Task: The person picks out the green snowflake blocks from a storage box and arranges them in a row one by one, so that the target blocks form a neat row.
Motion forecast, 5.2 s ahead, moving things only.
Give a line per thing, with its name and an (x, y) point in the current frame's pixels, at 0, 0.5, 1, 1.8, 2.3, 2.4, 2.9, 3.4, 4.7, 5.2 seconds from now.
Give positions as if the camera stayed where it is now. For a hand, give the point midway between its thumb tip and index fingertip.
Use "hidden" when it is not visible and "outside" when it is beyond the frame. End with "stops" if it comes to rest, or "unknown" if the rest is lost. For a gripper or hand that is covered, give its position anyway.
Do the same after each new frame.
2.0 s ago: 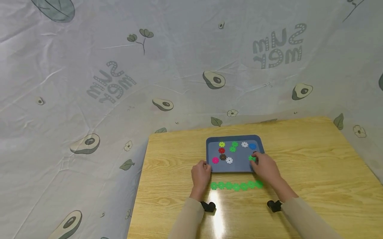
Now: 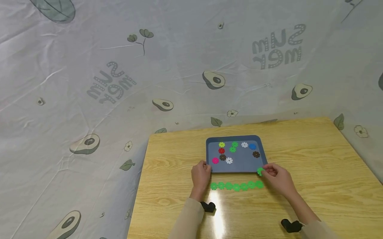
green snowflake block: (260, 172) (268, 183) stops
green snowflake block: (233, 149) (233, 149) (233, 149) (233, 149) (233, 149) (233, 149) (232, 150) (233, 149) (236, 151) (255, 160)
right hand: (265, 170) (272, 181) (271, 183) (264, 165) (241, 152) (239, 150) (236, 150) (236, 150) (240, 150) (261, 159)

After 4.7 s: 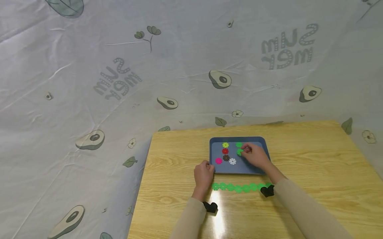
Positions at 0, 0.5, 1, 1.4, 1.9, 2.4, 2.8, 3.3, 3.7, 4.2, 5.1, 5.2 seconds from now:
green snowflake block: (240, 152) (260, 162) (280, 180) (279, 183) stops
green snowflake block: (239, 145) (239, 145) (239, 145) (239, 145) (239, 145) (239, 145) (239, 145) (239, 145) (239, 144) (240, 145) (262, 149) (267, 152)
right hand: (245, 151) (266, 161) (285, 179) (283, 183) (283, 183) (270, 163) (253, 150) (245, 144) (244, 144) (245, 146) (266, 149) (272, 150)

